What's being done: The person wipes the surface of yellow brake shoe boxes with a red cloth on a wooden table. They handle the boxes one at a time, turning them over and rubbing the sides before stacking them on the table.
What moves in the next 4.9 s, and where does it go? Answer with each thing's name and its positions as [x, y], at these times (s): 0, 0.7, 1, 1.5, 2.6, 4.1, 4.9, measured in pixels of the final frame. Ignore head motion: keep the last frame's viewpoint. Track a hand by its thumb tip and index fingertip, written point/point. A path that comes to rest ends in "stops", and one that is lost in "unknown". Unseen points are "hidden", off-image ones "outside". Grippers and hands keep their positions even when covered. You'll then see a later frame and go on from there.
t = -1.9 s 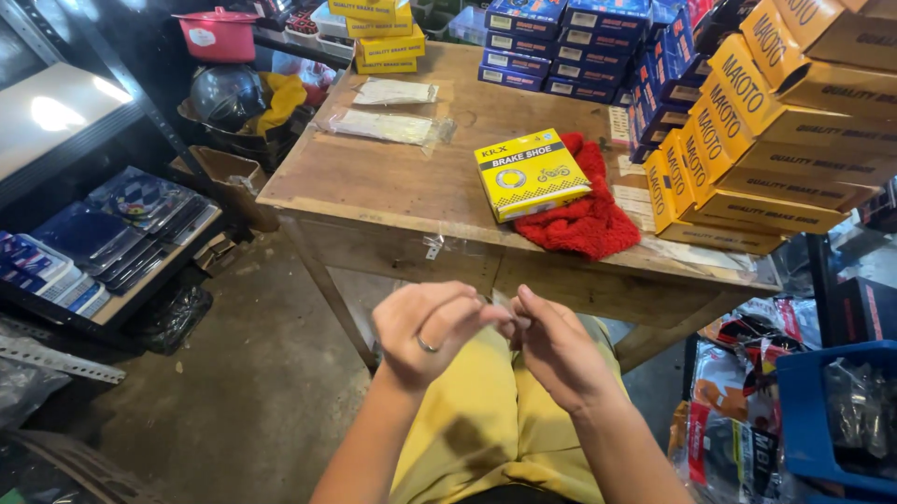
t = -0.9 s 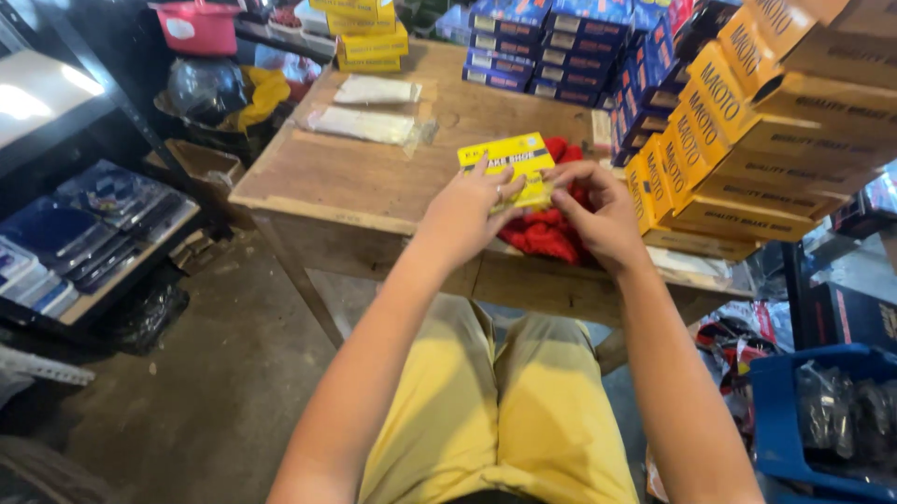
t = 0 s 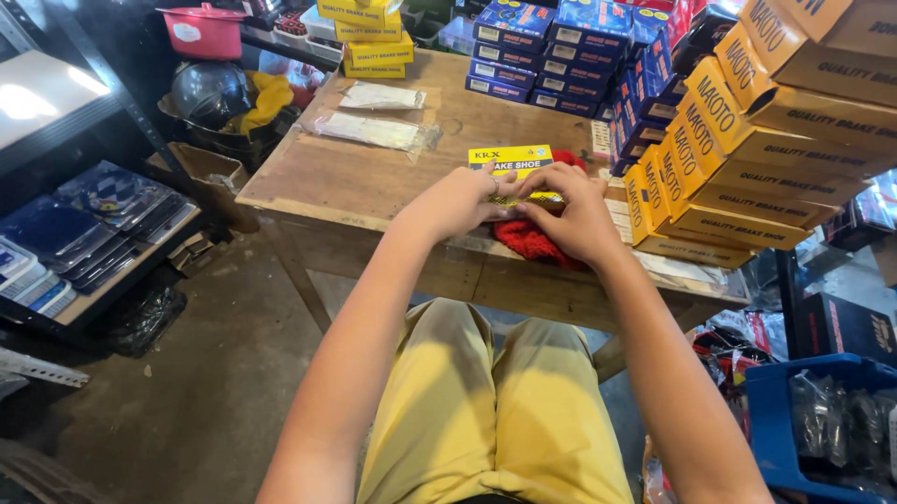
yellow KRX brake shoe box: [512, 175] [509, 175] [513, 175] [513, 176] [517, 179] [525, 189] [525, 179]
red cloth: [535, 234] [535, 234] [535, 234] [535, 234] [597, 196] [562, 188] [566, 198]
left hand: [506, 212]/[526, 192] [502, 210]/[521, 193] [503, 214]/[513, 169] [503, 219]/[515, 167] [514, 199]/[519, 185] [508, 219]/[513, 149] [500, 222]/[513, 135]
right hand: [520, 207]/[523, 197] [514, 206]/[520, 194] [513, 207]/[523, 176] [521, 193]/[536, 153] [602, 190]/[606, 162] [533, 194]/[530, 185] [538, 207]/[533, 193]

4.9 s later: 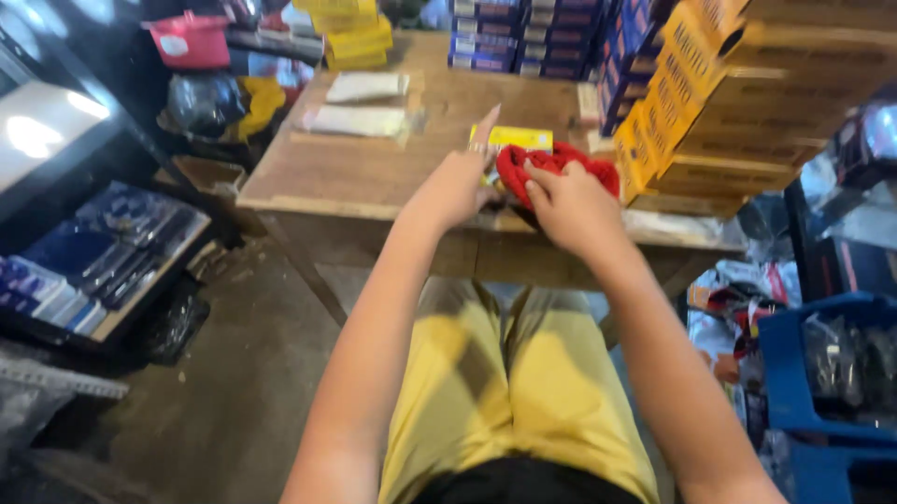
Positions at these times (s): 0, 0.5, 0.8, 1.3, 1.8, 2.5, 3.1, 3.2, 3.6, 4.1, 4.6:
yellow KRX brake shoe box: [510, 157] [508, 161] [511, 160] [508, 164] [513, 161] [519, 159] [514, 152] [513, 152] [510, 153] [449, 56] [434, 60]
red cloth: [555, 171] [555, 158] [558, 161] [552, 142] [566, 130] [563, 146] [559, 136] [558, 135] [564, 139] [554, 149] [550, 152]
left hand: [493, 202]/[497, 113] [498, 202]/[495, 113] [494, 201]/[495, 112] [495, 201]/[501, 147] [544, 209]/[518, 155] [517, 178]/[501, 112] [502, 159]/[493, 108] [497, 158]/[495, 109] [512, 202]/[514, 143] [445, 32]/[438, 65] [436, 57]/[402, 30]
right hand: [529, 184]/[524, 170] [526, 164]/[525, 156] [515, 173]/[515, 164] [551, 137]/[550, 107] [568, 140]/[570, 115] [564, 136]/[564, 129] [559, 164]/[564, 133] [559, 167]/[563, 133] [557, 166]/[565, 138] [555, 145]/[563, 137] [552, 149]/[560, 137]

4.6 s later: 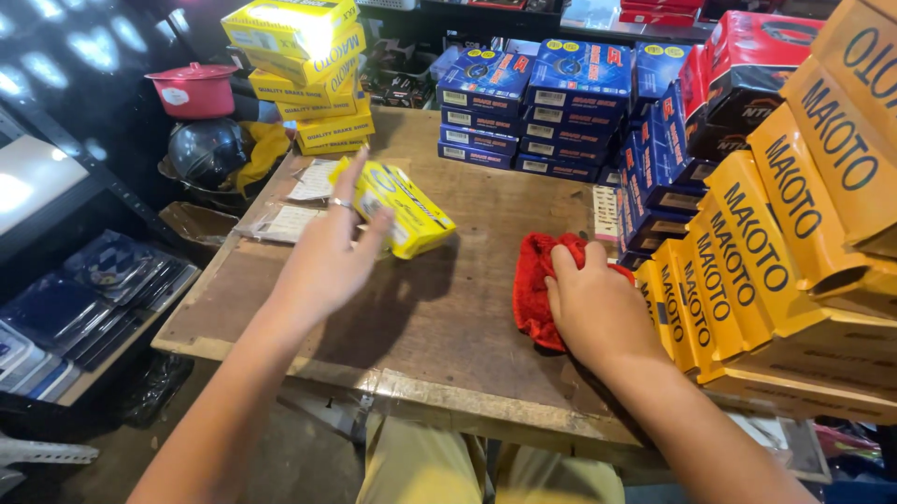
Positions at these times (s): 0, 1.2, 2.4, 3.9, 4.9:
yellow KRX brake shoe box: [395, 204] [479, 58] [502, 50] stops
yellow KRX brake shoe box: [292, 27] [292, 27] [292, 27] [292, 27] [391, 108]
stack of yellow Makoto boxes: [320, 101] [320, 101] [320, 101] [322, 111] [405, 193]
left hand: [393, 209]/[359, 164] [459, 105]/[460, 55] [323, 148]/[294, 96] [377, 157]/[274, 122] [450, 284]/[330, 188]

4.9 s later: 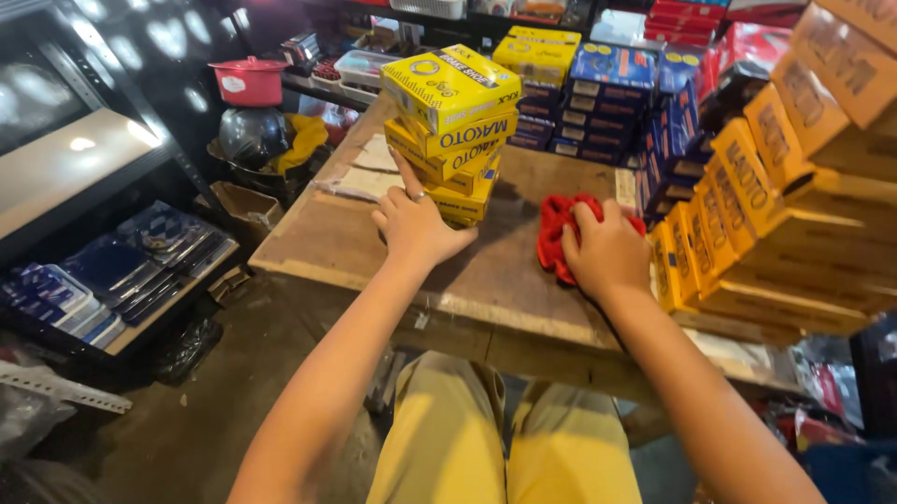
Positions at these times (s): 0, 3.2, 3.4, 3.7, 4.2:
red cloth: [569, 235] [596, 220] [592, 211] [596, 220] [589, 221]
stack of yellow Makoto boxes: [448, 162] [513, 224] stops
right hand: [568, 229]/[577, 217] [590, 223]/[600, 200] [586, 221]/[595, 196] [583, 223]/[602, 203] [573, 223]/[591, 201]

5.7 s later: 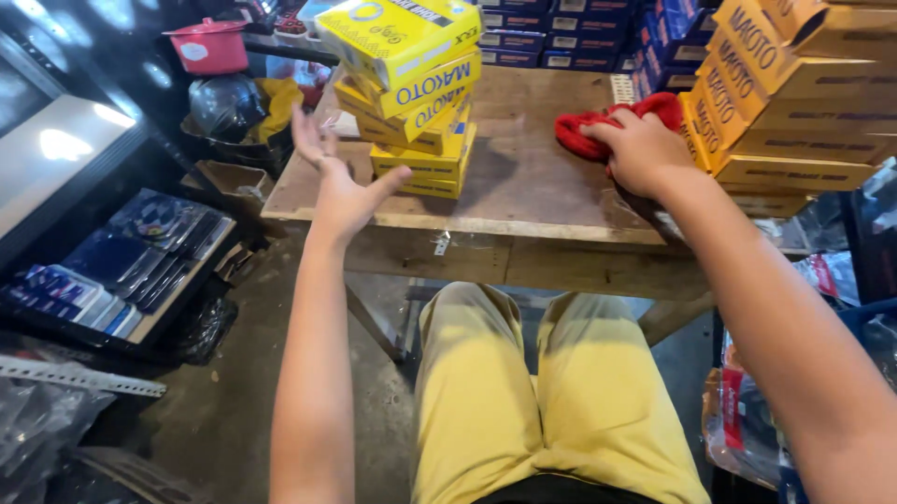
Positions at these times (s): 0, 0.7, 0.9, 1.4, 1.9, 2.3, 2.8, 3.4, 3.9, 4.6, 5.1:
red cloth: [614, 126] [614, 126] [623, 118] [633, 109] [619, 130] [610, 123] [620, 157] [626, 158] [605, 140] [616, 157] [616, 129]
yellow KRX brake shoe box: [401, 32] [464, 57] [483, 65] [557, 152] [554, 163] [560, 163] [559, 157] [568, 152] [575, 133] stops
right hand: [609, 162]/[583, 128] [611, 163]/[584, 130] [610, 162]/[597, 116] [619, 153]/[617, 101] [588, 152]/[589, 128] [575, 141]/[580, 129] [595, 147]/[608, 152] [581, 151]/[590, 146] [555, 161]/[555, 153] [573, 162]/[585, 162] [555, 158]/[551, 145]

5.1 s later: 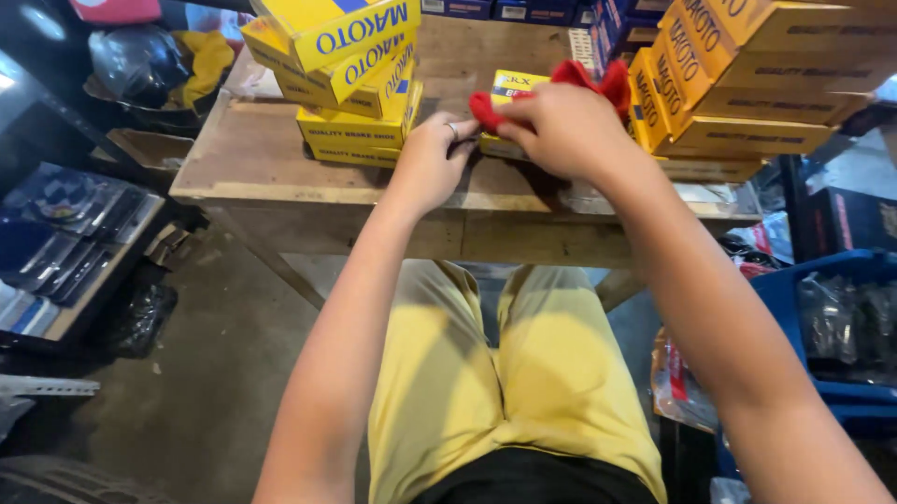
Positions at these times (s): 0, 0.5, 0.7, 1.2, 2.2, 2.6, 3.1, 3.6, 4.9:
red cloth: [561, 98] [643, 173] [666, 165] [572, 105] [583, 99] [577, 78] [588, 91] [588, 91] [555, 123]
yellow KRX brake shoe box: [523, 109] [539, 133] [538, 127] [519, 104] [493, 106] [483, 95] [488, 124] [485, 125] [484, 133]
left hand: [472, 146]/[490, 119] [567, 186]/[559, 113] [557, 179]/[552, 116] [517, 144]/[511, 98] [475, 119]/[475, 98] [486, 125]/[461, 96] [456, 111]/[429, 58] [458, 112]/[437, 64] [462, 119]/[449, 63]
right hand: [499, 129]/[496, 116] [646, 150]/[648, 132] [699, 131]/[694, 104] [571, 75]/[569, 63] [602, 60]/[598, 51] [561, 104]/[573, 68] [557, 99]/[537, 99] [551, 109]/[545, 73] [549, 99]/[556, 89]

